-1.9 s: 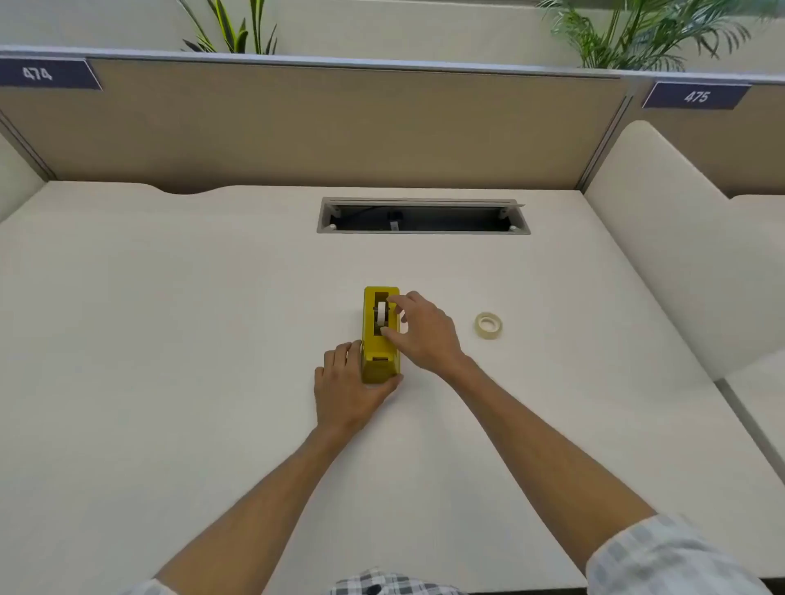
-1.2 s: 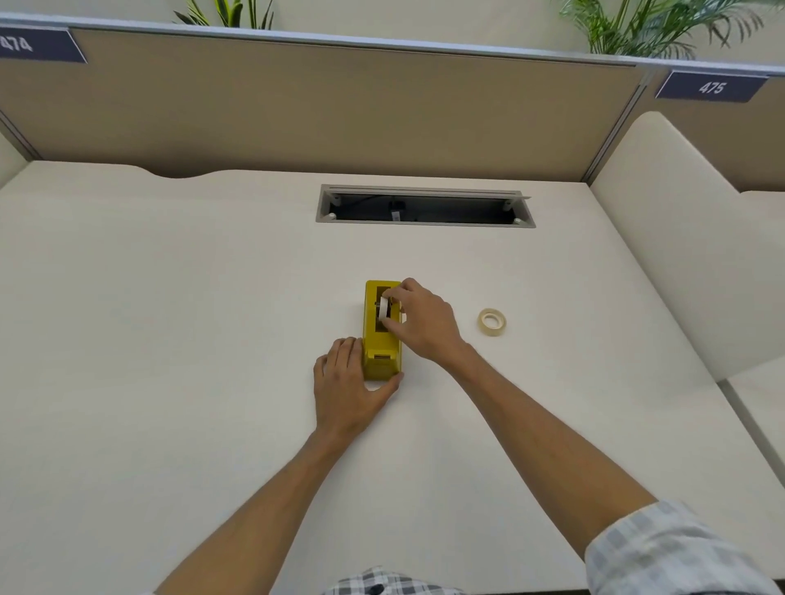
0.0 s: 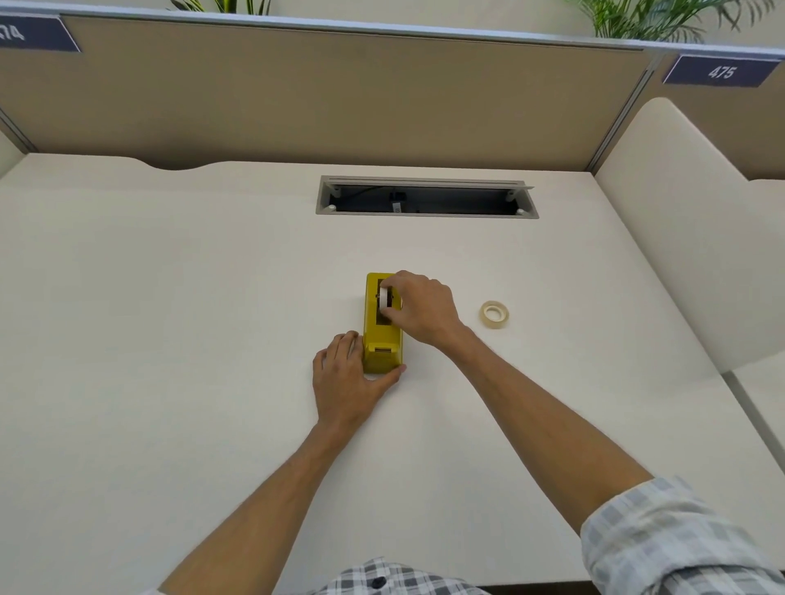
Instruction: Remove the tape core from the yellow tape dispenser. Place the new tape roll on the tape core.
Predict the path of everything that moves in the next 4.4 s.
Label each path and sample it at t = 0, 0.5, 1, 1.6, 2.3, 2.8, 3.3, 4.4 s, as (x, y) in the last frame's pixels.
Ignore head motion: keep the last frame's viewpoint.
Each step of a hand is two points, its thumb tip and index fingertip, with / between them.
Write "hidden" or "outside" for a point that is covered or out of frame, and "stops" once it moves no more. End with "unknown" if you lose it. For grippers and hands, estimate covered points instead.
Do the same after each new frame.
black tape core: (384, 298) (384, 297) (385, 294) (389, 309) (399, 337) (400, 345) (408, 350) (392, 321)
empty white tape ring: (384, 297) (383, 297) (382, 294) (387, 308) (402, 337) (412, 349) (419, 354) (456, 314)
left hand: (401, 365)/(360, 344) (401, 366)/(361, 345) (403, 365)/(359, 342) (355, 345)/(360, 326) (382, 341)/(386, 329) (384, 348)/(394, 341) (400, 357)/(399, 343) (383, 333)/(388, 314)
right hand: (382, 305)/(383, 286) (384, 303)/(383, 283) (378, 301)/(382, 277) (385, 322)/(384, 294) (400, 356)/(397, 319) (410, 365)/(410, 326) (416, 368)/(414, 330) (448, 323)/(458, 299)

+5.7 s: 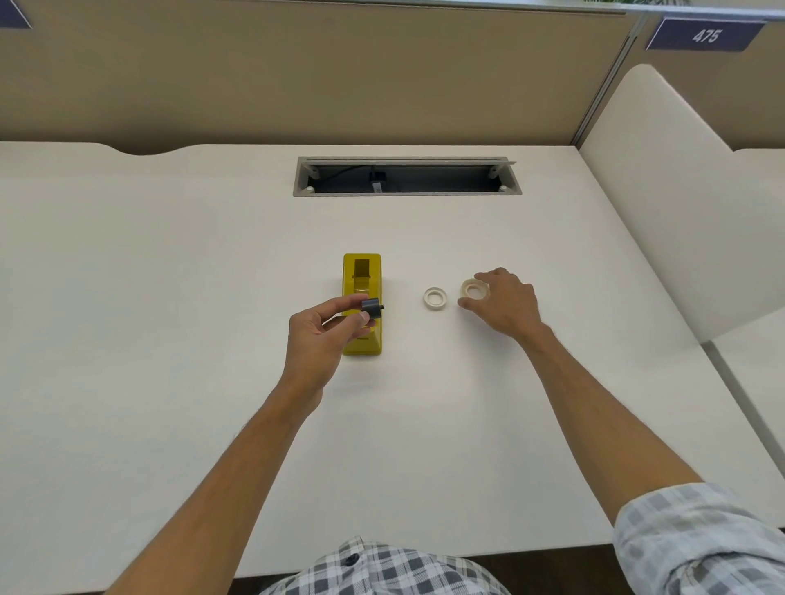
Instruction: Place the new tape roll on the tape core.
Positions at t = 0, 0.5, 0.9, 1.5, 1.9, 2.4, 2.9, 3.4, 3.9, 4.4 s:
black tape core: (370, 308) (369, 309) (373, 311) (379, 315) (381, 316) (386, 316) (382, 309) (372, 301) (365, 288) (360, 273)
yellowish tape roll: (475, 291) (467, 287) (431, 298) (392, 323) (394, 321) (387, 322) (382, 312) (376, 306) (367, 288) (359, 272)
left hand: (361, 319)/(366, 300) (359, 317)/(366, 300) (363, 319)/(368, 301) (369, 323)/(375, 305) (374, 323)/(379, 304) (375, 322)/(380, 304) (374, 314)/(377, 297) (366, 314)/(369, 290) (349, 316)/(342, 294) (358, 345)/(339, 314)
right hand: (462, 299)/(478, 279) (460, 290)/(466, 276) (429, 304)/(431, 280) (390, 334)/(395, 301) (392, 337)/(392, 294) (385, 334)/(389, 294) (376, 313)/(391, 306) (367, 297)/(383, 300) (362, 282)/(375, 290) (354, 270)/(368, 278)

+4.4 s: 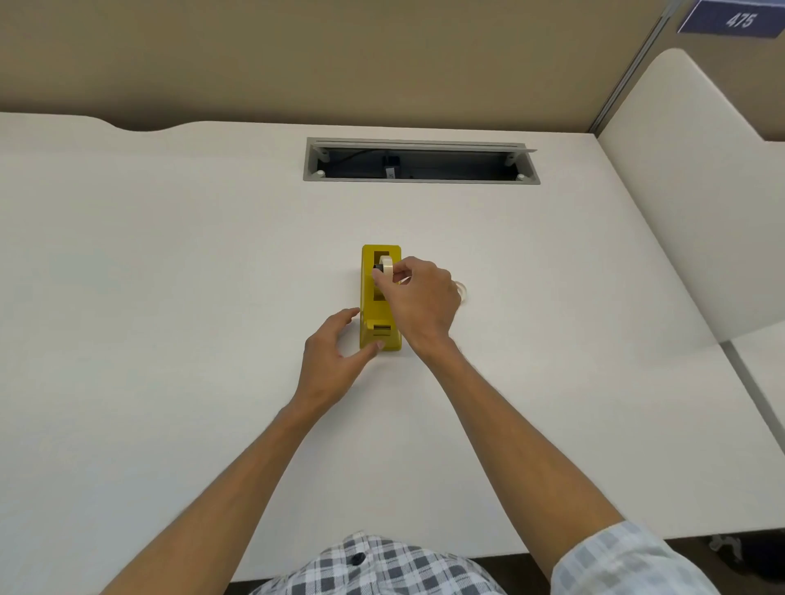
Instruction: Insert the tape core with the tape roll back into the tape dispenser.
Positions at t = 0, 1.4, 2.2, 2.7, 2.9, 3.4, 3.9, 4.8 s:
left hand: (379, 341)/(359, 309) (368, 348)/(357, 319) (369, 349)/(358, 320) (368, 349)/(357, 319) (368, 349)/(357, 319) (367, 349)/(357, 319) (367, 349)/(357, 319) (361, 338)/(360, 319)
right hand: (377, 264)/(390, 272) (381, 268)/(387, 257) (376, 283)/(386, 251) (379, 289)/(383, 258) (380, 287)/(382, 257) (379, 291)/(382, 261) (377, 279)/(383, 258) (380, 275)/(378, 269)

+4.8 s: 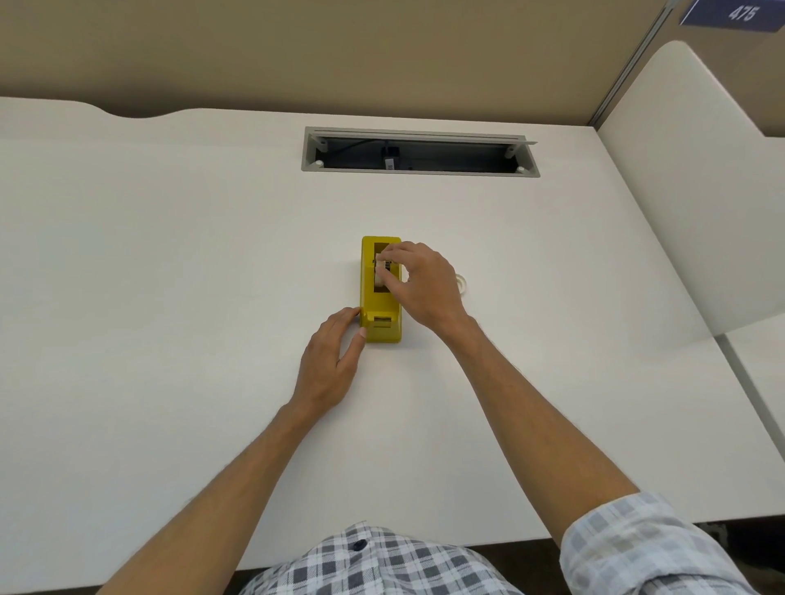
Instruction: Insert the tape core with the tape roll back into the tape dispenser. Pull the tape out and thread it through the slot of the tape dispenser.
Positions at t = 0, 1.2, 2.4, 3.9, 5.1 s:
left hand: (361, 330)/(360, 311) (377, 278)/(386, 253) (381, 274)/(382, 251) (375, 287)/(381, 258) (376, 279)/(381, 253)

